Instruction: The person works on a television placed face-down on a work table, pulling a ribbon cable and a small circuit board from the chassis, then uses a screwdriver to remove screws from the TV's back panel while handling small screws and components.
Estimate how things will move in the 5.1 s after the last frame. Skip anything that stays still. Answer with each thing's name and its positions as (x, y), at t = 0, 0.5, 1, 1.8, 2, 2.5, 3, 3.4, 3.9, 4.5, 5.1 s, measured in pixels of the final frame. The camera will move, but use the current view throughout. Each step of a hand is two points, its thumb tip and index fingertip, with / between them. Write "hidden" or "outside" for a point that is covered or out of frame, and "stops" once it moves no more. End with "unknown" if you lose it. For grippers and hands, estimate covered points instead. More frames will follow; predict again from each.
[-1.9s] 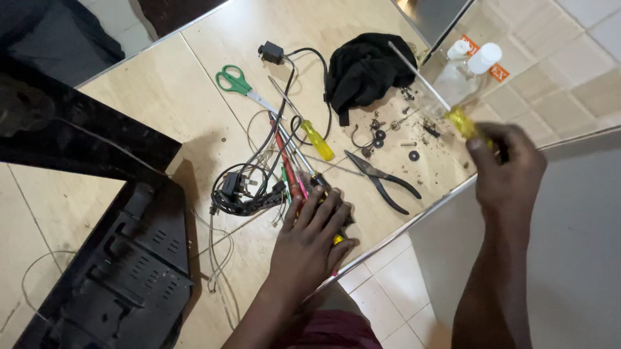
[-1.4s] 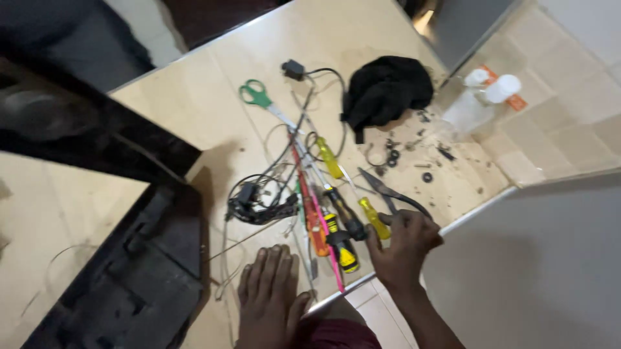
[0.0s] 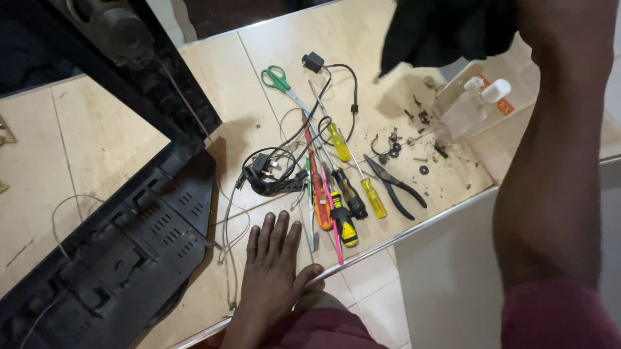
black cloth: (386, 50) (369, 57) (346, 67) (346, 67) (346, 67) (346, 67) (346, 67) (346, 67) (346, 67) (346, 67) hidden
bundled black power cord: (272, 172) (272, 172) (272, 172) (274, 184) (272, 185) (326, 135) (370, 117) (387, 117) (356, 117) (330, 151) (330, 151)
small circuit board with ribbon cable: hidden hidden hidden hidden hidden (228, 202) (228, 202) (237, 163) (157, 214) (32, 306) outside
pink toothbrush: (332, 218) (332, 218) (332, 218) (332, 218) (332, 218) (340, 221) (346, 217) (349, 216) (351, 214) (321, 235) (321, 235)
small board with AV jacks: hidden hidden (256, 312) (253, 317) (264, 306) (261, 300) (260, 296) stops
left hand: (319, 263)/(295, 221) (294, 268)/(280, 231) (212, 322)/(197, 302) (256, 322)/(250, 312) (260, 315)/(255, 301) (234, 302)/(230, 283) (274, 228)/(257, 213) (261, 177)/(250, 172) (210, 204)/(199, 213) (130, 252)/(101, 297) (134, 329)/(112, 335)

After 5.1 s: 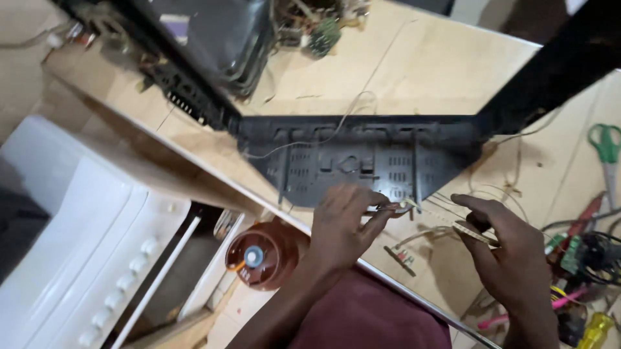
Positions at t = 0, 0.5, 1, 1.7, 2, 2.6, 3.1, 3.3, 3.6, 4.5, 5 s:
small circuit board with ribbon cable: (390, 208) (368, 177) (439, 139) (419, 144) (423, 142) (423, 143) (420, 146) (426, 150) (418, 147) (366, 135) (372, 158)
thin gray speaker wire: (338, 129) (338, 129) (254, 99) (224, 182) (177, 143) (149, 119) (183, 120) (166, 182) stops
left hand: (391, 209)/(382, 198) (341, 189)/(331, 167) (283, 116)/(278, 103) (231, 184)/(232, 177) (196, 150)/(198, 147) (176, 129)/(166, 126) (210, 135)/(204, 127) (227, 165)/(192, 142) (316, 193)/(280, 160) (370, 141)/(373, 133) (355, 163)/(342, 139)
right hand: (456, 230)/(458, 198) (461, 198)/(459, 189) (528, 184)/(523, 180) (511, 178)/(509, 179) (515, 174)/(514, 165) (518, 176)/(517, 169) (516, 177)/(513, 173) (521, 184)/(516, 176) (529, 171)/(523, 164) (444, 200)/(433, 197) (467, 192)/(456, 190)

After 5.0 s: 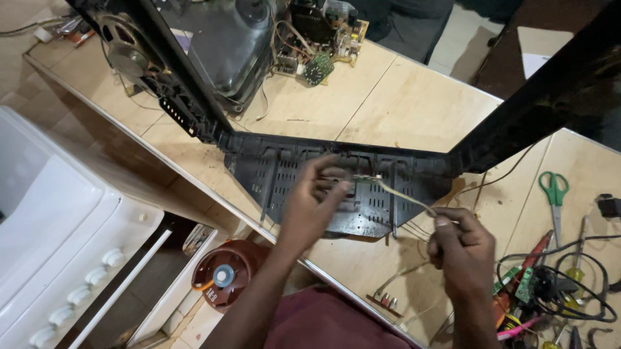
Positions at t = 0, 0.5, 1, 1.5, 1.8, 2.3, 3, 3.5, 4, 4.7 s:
small circuit board with ribbon cable: (364, 178) (380, 179) (365, 188) (353, 193) (344, 163) (342, 158) (344, 159) (347, 156) (348, 146) (341, 150)
left hand: (346, 183)/(335, 161) (306, 246)/(321, 206) (343, 252)/(345, 223) (350, 248)/(347, 222) (345, 218)/(336, 192) (347, 166)/(334, 139) (343, 168)/(333, 147) (343, 169)/(331, 145) (337, 157)/(337, 148) (325, 153)/(325, 144)
right hand: (439, 219)/(430, 217) (450, 218)/(442, 215) (435, 212)/(430, 210) (421, 207)/(417, 204) (413, 180)/(410, 181) (396, 168)/(398, 167) (399, 167)/(401, 165) (407, 164)/(405, 163) (421, 161)/(414, 156) (413, 184)/(410, 176)

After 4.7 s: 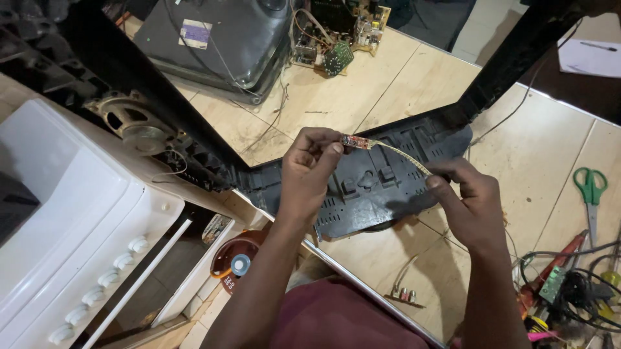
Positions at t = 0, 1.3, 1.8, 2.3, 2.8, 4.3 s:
small circuit board with ribbon cable: (355, 142) (331, 161) (353, 153) (350, 153) (355, 147) (355, 143)
left hand: (338, 145)/(339, 136) (334, 165)/(331, 142) (353, 165)/(342, 133) (338, 159)/(329, 131) (355, 160)/(345, 144) (355, 151)/(346, 142)
right hand: (430, 178)/(427, 170) (368, 270)/(360, 238) (347, 249)/(347, 223) (359, 229)/(358, 221) (353, 231)/(354, 223) (356, 238)/(358, 222)

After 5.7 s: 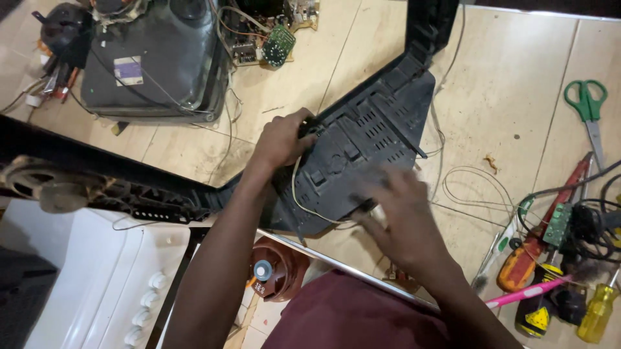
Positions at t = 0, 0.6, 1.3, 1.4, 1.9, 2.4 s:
small circuit board with ribbon cable: (310, 128) (320, 146) (367, 189) (365, 192) (377, 194) (394, 199)
black plastic TV frame: (331, 153) (345, 167) (384, 196) (379, 197) (392, 202) (384, 218)
left hand: (314, 139)/(309, 120) (323, 153)/(322, 134) (359, 190)/(364, 178) (359, 193)/(363, 179) (368, 196)/(369, 185) (377, 200)/(371, 205)
right hand: (352, 222)/(356, 184) (415, 184)/(446, 139) (429, 176)/(448, 156) (429, 173)/(451, 154) (460, 169)/(482, 150) (428, 144)/(439, 118)

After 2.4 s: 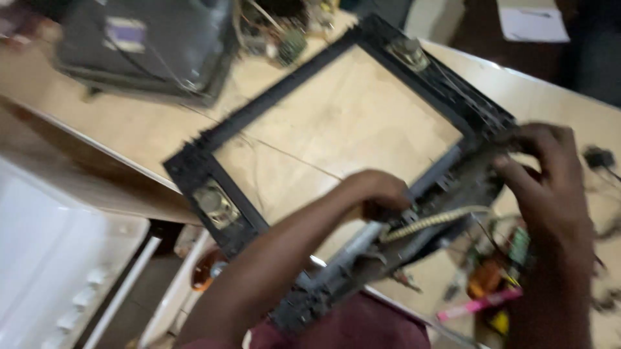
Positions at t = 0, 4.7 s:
small circuit board with ribbon cable: (411, 212) (395, 200)
black plastic TV frame: (417, 228) (417, 208)
left hand: (396, 211)/(386, 215) (395, 195)/(392, 188)
right hand: (496, 164)/(507, 143) (481, 161)/(487, 145)

